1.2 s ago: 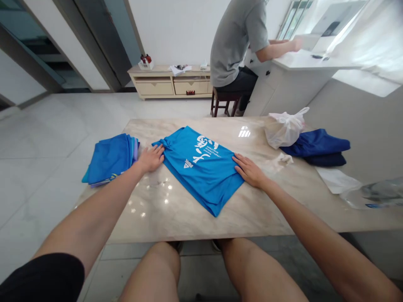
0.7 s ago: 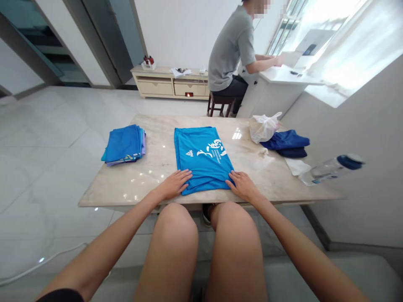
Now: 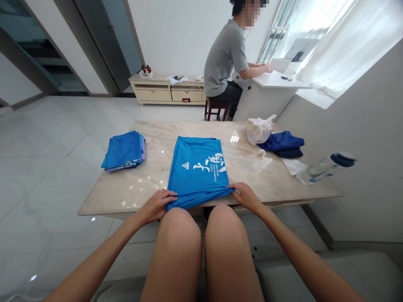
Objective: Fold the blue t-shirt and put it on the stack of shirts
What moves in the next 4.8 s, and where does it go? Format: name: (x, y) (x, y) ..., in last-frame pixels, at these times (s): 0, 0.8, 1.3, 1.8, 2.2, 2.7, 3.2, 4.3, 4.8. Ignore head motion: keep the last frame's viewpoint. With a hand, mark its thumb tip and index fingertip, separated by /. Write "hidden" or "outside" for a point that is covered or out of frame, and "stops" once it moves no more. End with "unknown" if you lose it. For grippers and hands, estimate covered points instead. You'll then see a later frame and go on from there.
bright blue t-shirt with white print: (200, 170) (195, 169) (193, 182) (192, 180) (190, 178) (191, 175) (192, 172) (200, 178) (198, 180)
left hand: (169, 205)/(177, 200) (169, 180)/(169, 180) (165, 179)/(165, 183) (172, 164)/(169, 166) (168, 163)/(165, 156) (169, 161)/(166, 151) (180, 166)/(178, 156) (193, 175)/(192, 164) (180, 188)/(181, 180)
right hand: (231, 190)/(225, 188) (226, 187)/(226, 182) (225, 175)/(226, 180) (210, 164)/(215, 172) (210, 164)/(215, 164) (217, 161)/(216, 156) (203, 165)/(205, 156) (203, 175)/(207, 163) (213, 183)/(210, 176)

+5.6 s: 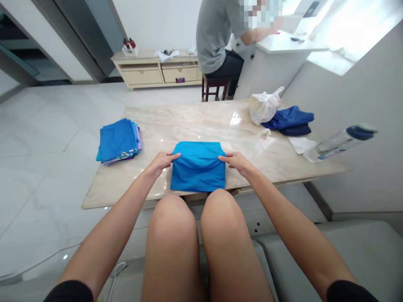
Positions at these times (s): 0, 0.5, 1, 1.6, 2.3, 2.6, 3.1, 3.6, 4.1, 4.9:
bright blue t-shirt with white print: (198, 165) (195, 150) (193, 169) (191, 164) (178, 170) stops
left hand: (185, 154)/(178, 158) (134, 115)/(132, 123) (169, 155)/(166, 156) (181, 160)/(182, 148) (186, 271)/(184, 250) (189, 270)/(187, 253) (195, 259)/(196, 237) (182, 272)/(173, 247) (186, 272)/(180, 251) (186, 272)/(184, 251)
right hand: (214, 157)/(219, 160) (248, 112)/(252, 121) (221, 151)/(220, 151) (199, 166)/(200, 158) (210, 269)/(222, 251) (218, 260)/(230, 239) (224, 254)/(235, 229) (226, 255)/(237, 227) (226, 258)/(239, 232) (230, 257)/(245, 234)

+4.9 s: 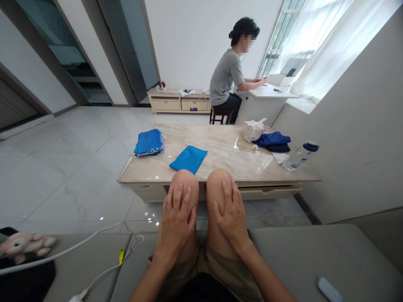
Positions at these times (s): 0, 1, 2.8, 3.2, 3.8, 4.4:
bright blue t-shirt with white print: (189, 159) (189, 161) (185, 158) (177, 160) (130, 117) (143, 137)
left hand: (190, 207)/(191, 187) (176, 163)/(172, 164) (179, 163)/(183, 171) unknown
right hand: (217, 200)/(224, 180) (194, 167)/(197, 173) (188, 157)/(188, 160) (188, 147)/(188, 152) (148, 121)/(149, 124) (189, 152)/(192, 155)

